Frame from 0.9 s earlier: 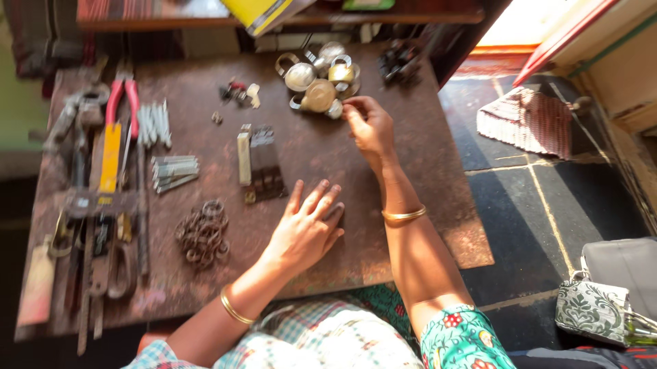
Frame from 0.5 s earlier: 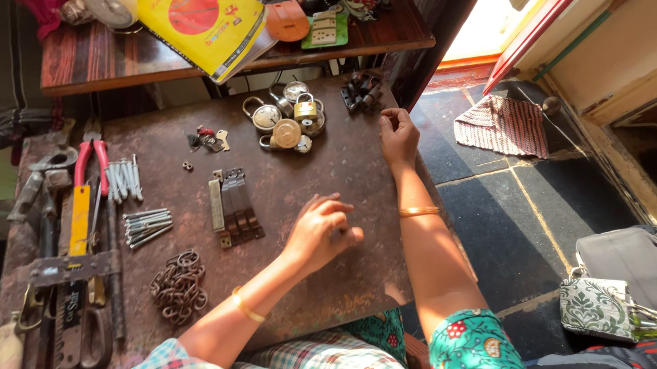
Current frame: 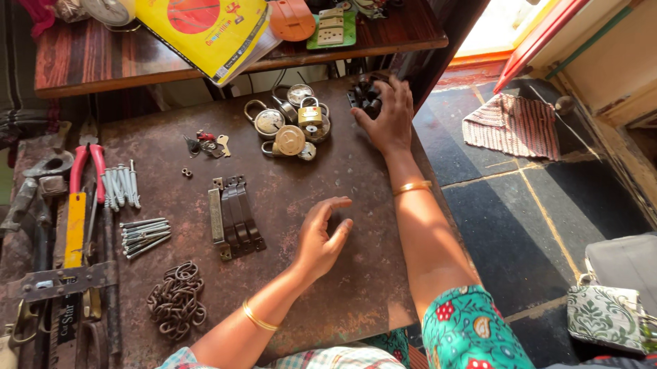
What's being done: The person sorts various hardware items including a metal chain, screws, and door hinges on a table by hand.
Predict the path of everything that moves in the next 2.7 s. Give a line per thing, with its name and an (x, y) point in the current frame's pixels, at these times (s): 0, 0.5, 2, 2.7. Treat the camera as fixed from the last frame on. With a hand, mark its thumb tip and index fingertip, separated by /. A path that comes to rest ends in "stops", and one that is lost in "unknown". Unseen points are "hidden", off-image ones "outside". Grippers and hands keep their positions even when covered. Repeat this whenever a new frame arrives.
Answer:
pile of small black hardware pieces: (368, 95) (362, 90) (355, 117) (349, 116)
left hand: (349, 222)/(346, 203) (347, 221)/(347, 203) (342, 220)/(329, 185) (344, 224)/(335, 190)
right hand: (354, 110)/(378, 86) (344, 102)/(358, 73) (345, 126)/(352, 92) (338, 125)/(347, 89)

